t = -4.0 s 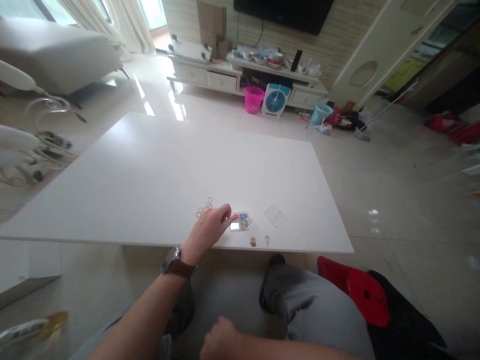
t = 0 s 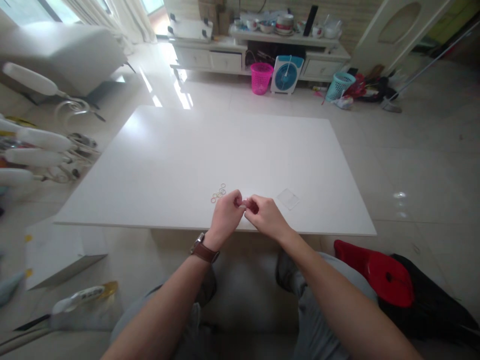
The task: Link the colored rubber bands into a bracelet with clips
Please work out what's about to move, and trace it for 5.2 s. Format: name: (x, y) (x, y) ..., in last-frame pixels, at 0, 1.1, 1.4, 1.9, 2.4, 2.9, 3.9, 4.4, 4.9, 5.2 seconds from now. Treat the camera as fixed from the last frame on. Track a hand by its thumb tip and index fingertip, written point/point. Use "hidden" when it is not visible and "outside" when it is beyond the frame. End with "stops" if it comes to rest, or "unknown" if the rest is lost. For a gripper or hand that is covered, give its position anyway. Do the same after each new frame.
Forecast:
small dark rubber band: (244, 205) (249, 208) (249, 209) (249, 208) (252, 206) (255, 205) (253, 201) (260, 203) (257, 207) hidden
left hand: (241, 206)/(238, 207) (250, 212)/(243, 214) (250, 213)/(243, 216) (252, 215)/(248, 215) (251, 213)/(248, 213) (260, 208)/(258, 205) (258, 204)/(252, 202) (237, 194)/(238, 193) (224, 193)/(228, 191) (224, 194)/(228, 192)
right hand: (247, 210)/(248, 213) (252, 213)/(255, 213) (252, 214)/(253, 215) (251, 214)/(253, 215) (255, 206)/(257, 208) (255, 203)/(259, 207) (252, 202)/(256, 200) (263, 205)/(261, 207) stops

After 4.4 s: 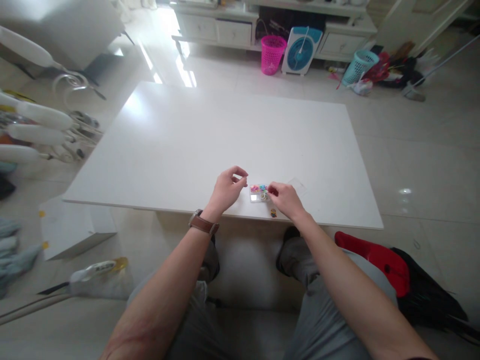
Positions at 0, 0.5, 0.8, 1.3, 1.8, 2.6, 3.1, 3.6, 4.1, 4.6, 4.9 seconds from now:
orange rubber band: (221, 185) (221, 185) (221, 185) (221, 185) (221, 185) (221, 185) (221, 185) (225, 188) (229, 190) stops
left hand: (246, 179)/(247, 179) (232, 178)/(237, 176) (232, 179)/(237, 177) (236, 177)/(240, 175) (232, 180)/(235, 179) (219, 175)/(222, 176) (215, 188)/(218, 186) (221, 188)/(227, 183) (225, 191)/(228, 189) (222, 192)/(225, 189) (222, 191)/(224, 192)
right hand: (271, 193)/(268, 195) (266, 196)/(264, 199) (269, 195)/(265, 195) (269, 192)/(266, 190) (270, 190)/(268, 192) (259, 196)/(257, 197) (259, 195)/(255, 195) (265, 203)/(261, 207) (266, 202)/(262, 204) (261, 202)/(257, 205) (259, 203)/(256, 205)

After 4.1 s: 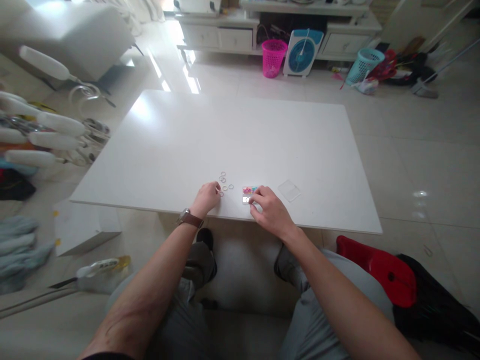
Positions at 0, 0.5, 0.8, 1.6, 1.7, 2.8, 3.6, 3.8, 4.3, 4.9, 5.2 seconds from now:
orange rubber band: (221, 193) (221, 195) (221, 195) hidden hidden (244, 197) (248, 195) (248, 196) stops
left hand: (218, 194)/(222, 192) (215, 194)/(218, 191) (215, 194)/(217, 195) (220, 195)/(222, 197) (220, 194)/(222, 198) (244, 198)/(241, 199) (245, 196)/(242, 203) (246, 197)/(243, 202) (246, 198)/(244, 203) stops
right hand: (253, 205)/(248, 207) (248, 205)/(243, 208) (247, 205)/(243, 208) (247, 205)/(242, 207) (247, 205)/(242, 207) (242, 197)/(243, 200) (244, 196)/(245, 200) (245, 197)/(245, 201) stops

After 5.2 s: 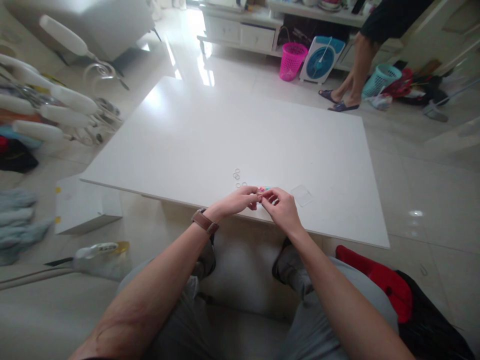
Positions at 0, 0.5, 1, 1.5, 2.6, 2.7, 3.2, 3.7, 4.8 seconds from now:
left hand: (264, 199)/(261, 203) (266, 200)/(263, 204) (267, 198)/(262, 197) (265, 196)/(261, 196) (263, 199)/(261, 197) (263, 199)/(261, 197) (243, 187)/(246, 188) (230, 192)/(231, 190) (241, 186)/(245, 185)
right hand: (261, 197)/(260, 200) (262, 198)/(263, 202) (264, 200)/(265, 203) (264, 198)/(266, 202) (263, 196)/(262, 198) (263, 197)/(262, 198) (265, 196)/(263, 198) (260, 198)/(259, 199) (277, 203)/(274, 206)

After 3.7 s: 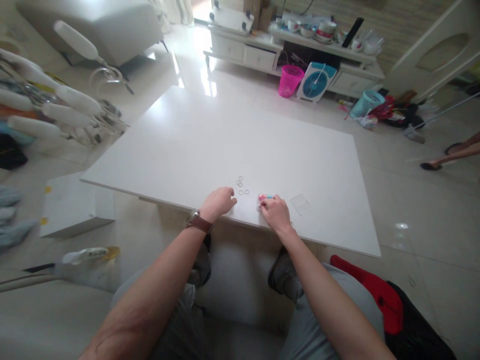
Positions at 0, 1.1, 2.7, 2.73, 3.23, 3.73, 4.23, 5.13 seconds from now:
dark rubber band: (247, 192) (247, 192) hidden hidden (266, 200) (268, 200) hidden hidden
green rubber band: (241, 192) (244, 190) hidden hidden (269, 199) (269, 200) hidden hidden
left hand: (234, 199)/(234, 197) (243, 193)/(247, 192) unknown
right hand: (262, 205)/(260, 206) (280, 210)/(277, 213) (271, 208)/(270, 207) (271, 208)/(270, 206) (269, 201)/(267, 200) (269, 202)/(266, 204) (263, 204)/(261, 203) (276, 209)/(272, 210)

